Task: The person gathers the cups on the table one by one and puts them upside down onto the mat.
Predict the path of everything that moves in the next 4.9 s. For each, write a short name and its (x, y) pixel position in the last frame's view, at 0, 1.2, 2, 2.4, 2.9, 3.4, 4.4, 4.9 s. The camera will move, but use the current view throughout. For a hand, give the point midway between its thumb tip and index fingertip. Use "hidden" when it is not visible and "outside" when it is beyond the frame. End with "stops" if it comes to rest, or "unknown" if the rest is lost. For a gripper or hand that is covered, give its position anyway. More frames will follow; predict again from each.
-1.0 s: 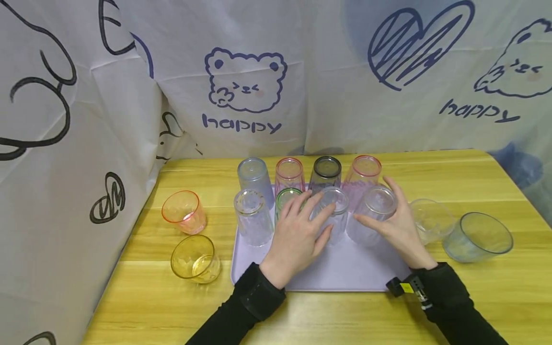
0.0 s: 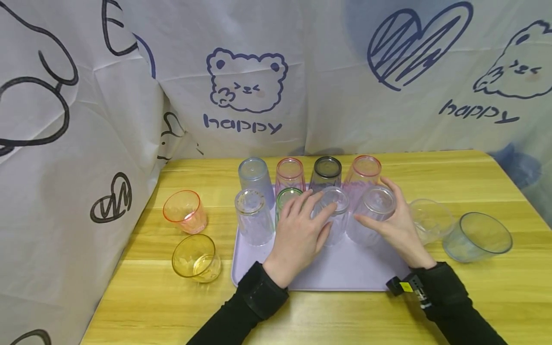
left hand: (329, 212) (324, 208) (272, 206) (248, 214) (224, 225) (216, 233) (219, 240) (216, 241)
right hand: (362, 195) (367, 193) (363, 193) (330, 203) (279, 220) (254, 235) (255, 240) (259, 238)

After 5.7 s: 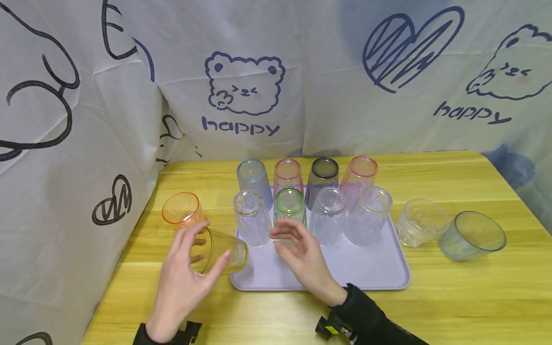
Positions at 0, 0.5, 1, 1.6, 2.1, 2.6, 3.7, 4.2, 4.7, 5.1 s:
yellow glass cup: (219, 253) (236, 244) (256, 239) (275, 240) (280, 239) (283, 238) (265, 246) (256, 254) stops
left hand: (221, 234) (227, 226) (239, 219) (250, 216) (253, 217) (256, 217) (213, 207) stops
right hand: (274, 230) (284, 225) (290, 220) (283, 223) (278, 227) (280, 227) (255, 238) (245, 248) stops

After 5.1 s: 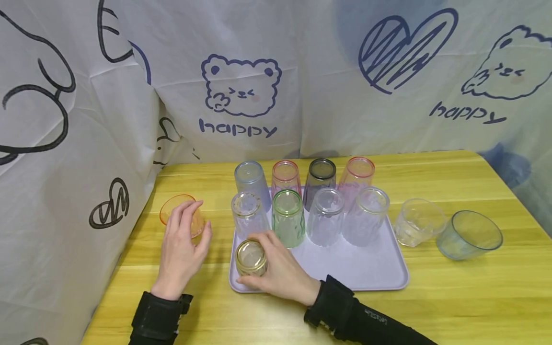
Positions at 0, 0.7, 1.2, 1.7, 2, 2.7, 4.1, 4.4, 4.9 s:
orange-pink glass cup: (182, 215) (182, 215) (182, 215) (182, 215) (182, 215) (182, 215) (184, 218) (185, 222) (188, 229)
left hand: (207, 211) (202, 211) (202, 212) (201, 213) (196, 214) (181, 208) (198, 202) (199, 209) (196, 215)
right hand: (244, 254) (256, 258) (255, 258) (255, 249) (261, 235) (246, 223) (218, 225) (219, 227) (236, 225)

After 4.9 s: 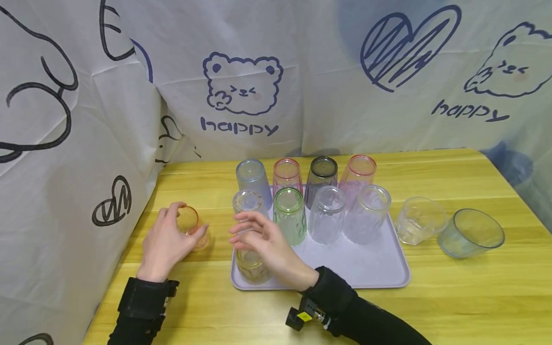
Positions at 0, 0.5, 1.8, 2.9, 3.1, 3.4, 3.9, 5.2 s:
orange-pink glass cup: (190, 227) (196, 198) (279, 192) (303, 203) (304, 203) (304, 205) (302, 214) (292, 258)
left hand: (198, 213) (201, 187) (263, 174) (283, 185) (284, 185) (282, 187) (264, 208) (259, 244)
right hand: (238, 223) (262, 210) (308, 186) (303, 195) (303, 196) (300, 198) (296, 208) (280, 251)

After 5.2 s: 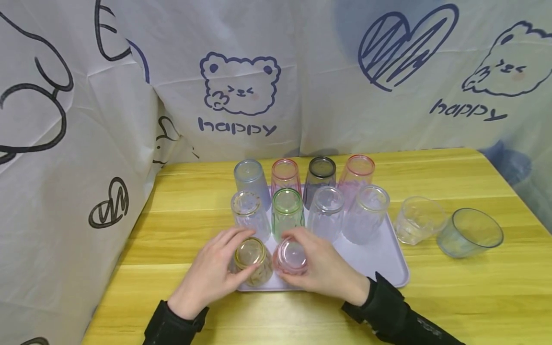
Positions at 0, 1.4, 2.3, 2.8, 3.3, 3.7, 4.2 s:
left hand: (257, 245) (257, 248) (261, 245) (273, 240) (309, 233) (348, 233) (384, 241)
right hand: (279, 252) (291, 253) (291, 251) (314, 244) (351, 233) (387, 224) (413, 207)

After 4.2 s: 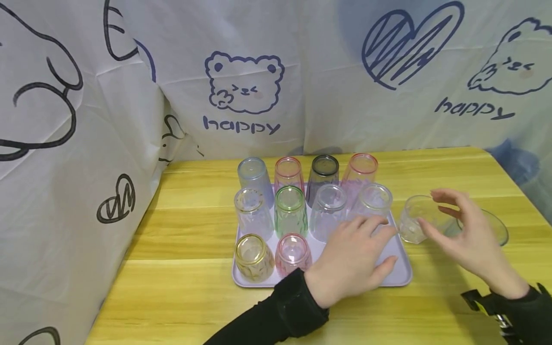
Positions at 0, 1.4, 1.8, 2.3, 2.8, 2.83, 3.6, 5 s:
clear faceted glass cup: (423, 218) (423, 218) (420, 218) (421, 223) (423, 220) (423, 220) (429, 193) (360, 210)
left hand: (386, 239) (394, 246) (393, 247) (393, 243) (387, 236) (387, 235) (375, 218) (349, 211)
right hand: (416, 206) (395, 215) (396, 217) (401, 220) (406, 216) (406, 216) (418, 189) (365, 200)

